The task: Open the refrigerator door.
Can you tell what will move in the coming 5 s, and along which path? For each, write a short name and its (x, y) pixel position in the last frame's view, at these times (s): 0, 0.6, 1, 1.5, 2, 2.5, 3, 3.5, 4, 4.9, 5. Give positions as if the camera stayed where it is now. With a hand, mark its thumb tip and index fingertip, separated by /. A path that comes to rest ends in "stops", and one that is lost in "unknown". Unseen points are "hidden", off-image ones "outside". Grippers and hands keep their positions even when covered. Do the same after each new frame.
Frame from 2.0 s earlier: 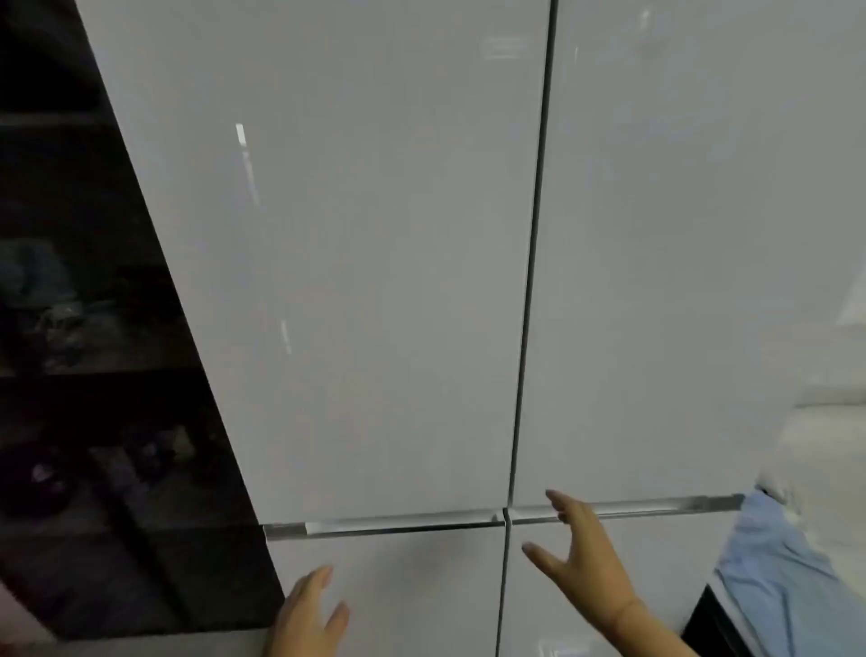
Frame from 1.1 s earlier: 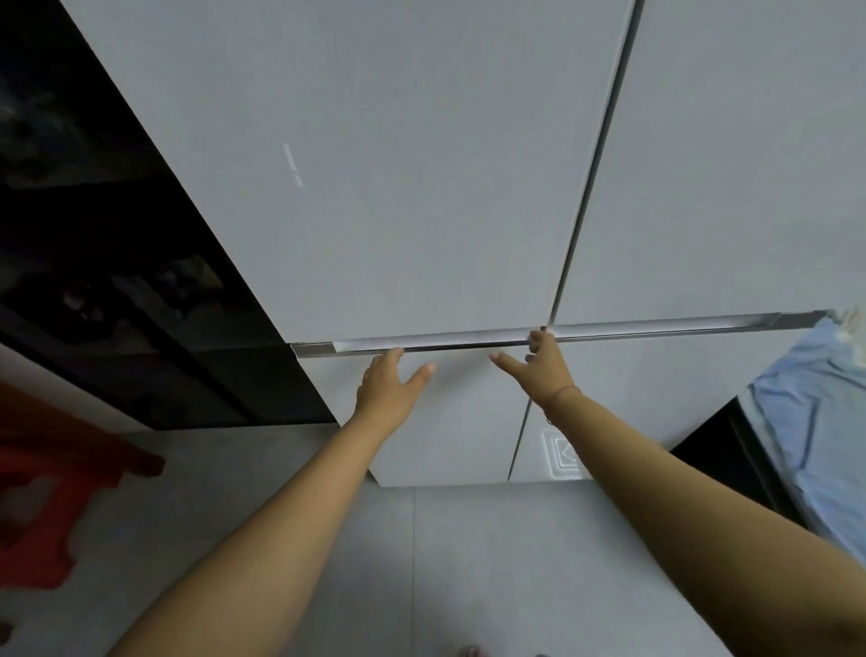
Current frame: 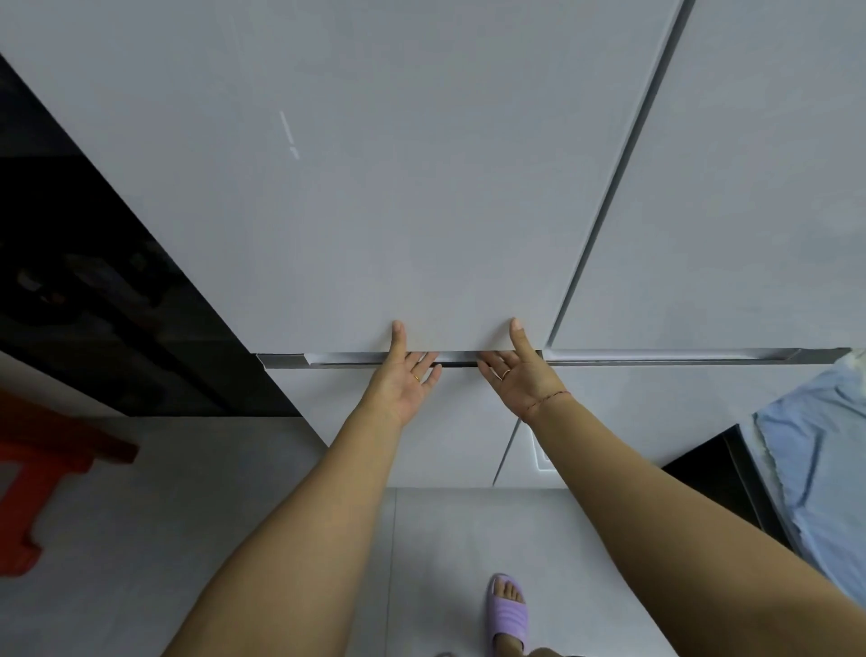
white refrigerator door: (372, 163) (370, 146) (377, 162) (341, 224) (281, 311) outside outside outside (174, 303) stops
left hand: (402, 318)/(424, 329) (401, 325)/(427, 336) (397, 367)/(419, 379) (469, 482)/(380, 404) outside/(291, 569) outside outside outside outside (621, 202)/(553, 185) (641, 182)/(573, 161)
right hand: (508, 319)/(496, 334) (508, 332)/(495, 348) (530, 421)/(519, 409) (535, 516)/(511, 514) (479, 610)/(497, 535) outside outside outside/(18, 607) (254, 554)/(299, 467) (622, 320)/(620, 345) (626, 320)/(607, 343)

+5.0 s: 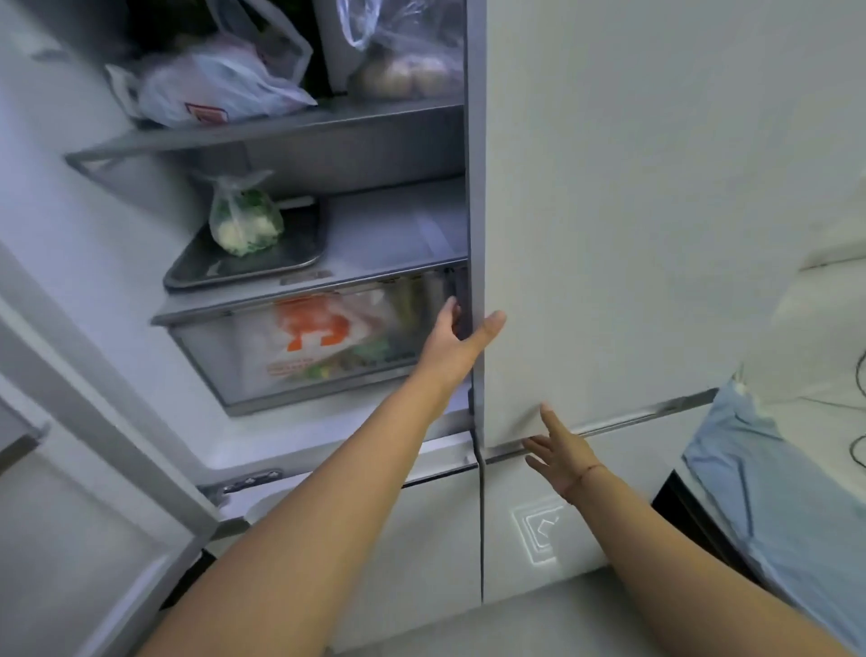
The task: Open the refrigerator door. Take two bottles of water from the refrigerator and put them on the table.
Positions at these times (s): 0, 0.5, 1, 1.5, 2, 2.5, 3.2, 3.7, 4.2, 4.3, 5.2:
white refrigerator door: (643, 210) (636, 222) (705, 265) outside outside outside outside outside stops
left hand: (503, 309)/(454, 295) (524, 321)/(498, 316) (644, 439)/(594, 415) outside outside outside outside outside outside outside unknown
right hand: (538, 408)/(531, 430) (546, 408)/(538, 438) (629, 496)/(636, 488) outside outside outside outside unknown

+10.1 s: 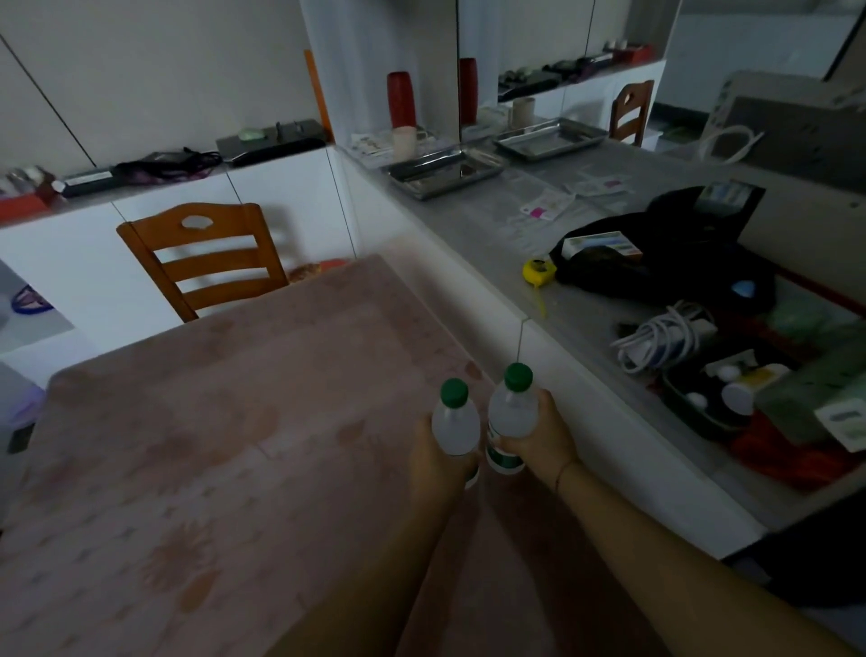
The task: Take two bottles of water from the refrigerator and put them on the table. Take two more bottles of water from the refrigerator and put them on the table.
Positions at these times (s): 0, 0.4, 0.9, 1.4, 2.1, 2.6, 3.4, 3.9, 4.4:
left hand: (481, 452)/(453, 431) (485, 464)/(451, 425) (505, 543)/(458, 487) outside/(551, 567) unknown
right hand: (488, 440)/(508, 407) (496, 449)/(532, 398) (558, 527)/(620, 453) outside unknown

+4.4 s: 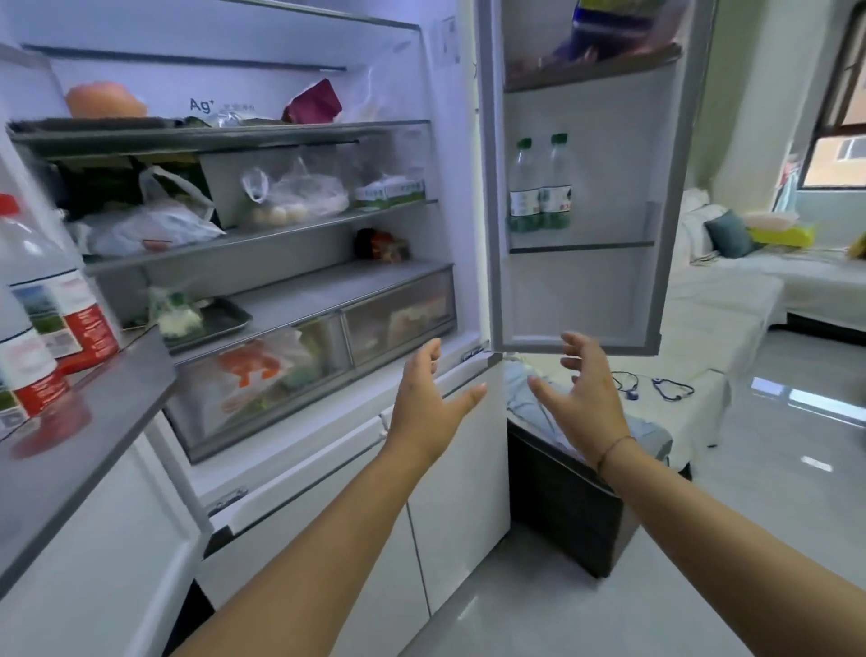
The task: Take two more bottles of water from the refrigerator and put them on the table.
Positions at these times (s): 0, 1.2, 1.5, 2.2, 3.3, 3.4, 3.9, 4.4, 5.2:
green-capped water bottle: (524, 186) (524, 186) (528, 188) (489, 147) (183, 473) (140, 555) hidden hidden hidden
green-capped water bottle: (558, 182) (558, 182) (561, 179) (533, 133) (259, 388) (235, 440) hidden hidden hidden
left hand: (485, 380)/(440, 334) (545, 189)/(514, 169) (548, 187)/(518, 173) (515, 153)/(483, 129) (233, 436)/(137, 434) (198, 498)/(74, 515) unknown
right hand: (529, 375)/(559, 333) (546, 189)/(570, 164) (543, 188)/(558, 183) (514, 151)/(535, 115) (254, 427)/(234, 367) (227, 480)/(200, 411) unknown

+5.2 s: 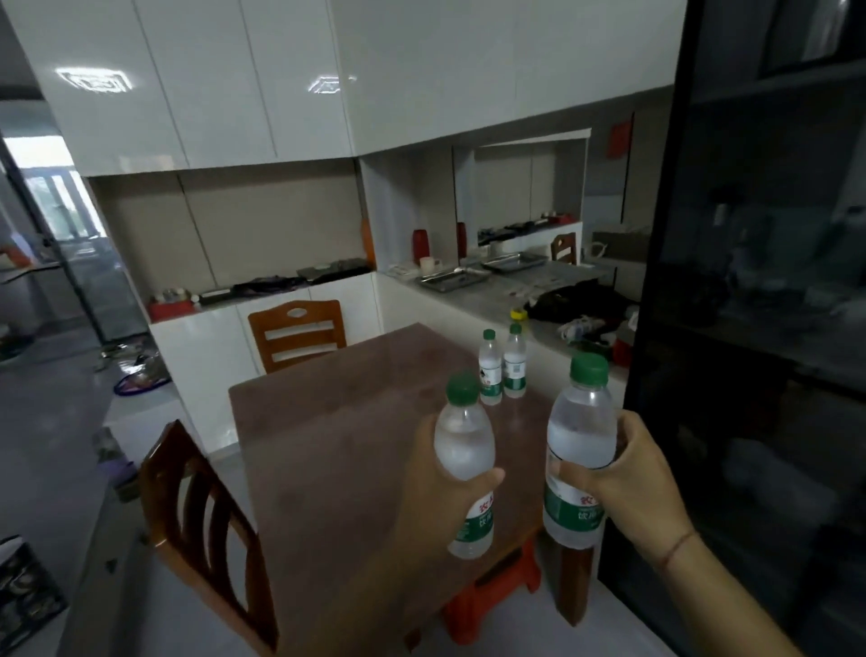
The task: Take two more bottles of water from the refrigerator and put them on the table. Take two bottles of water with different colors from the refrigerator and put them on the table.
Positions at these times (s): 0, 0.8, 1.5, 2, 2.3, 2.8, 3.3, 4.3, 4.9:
green-capped water bottle: (465, 465) (514, 381) stops
green-capped water bottle: (580, 451) (566, 370) (542, 375) stops
left hand: (498, 473)/(464, 432) (532, 382)/(509, 361) (526, 376)/(509, 360) (527, 377)/(507, 362) (529, 380)/(499, 363) (537, 404)/(513, 380) (550, 441)/(538, 397) outside/(573, 583) outside
right hand: (549, 465)/(583, 417) (551, 373)/(566, 350) (532, 375)/(542, 361) (532, 373)/(540, 355) (534, 376)/(548, 352) (555, 398)/(572, 365) (567, 457)/(601, 416) outside unknown

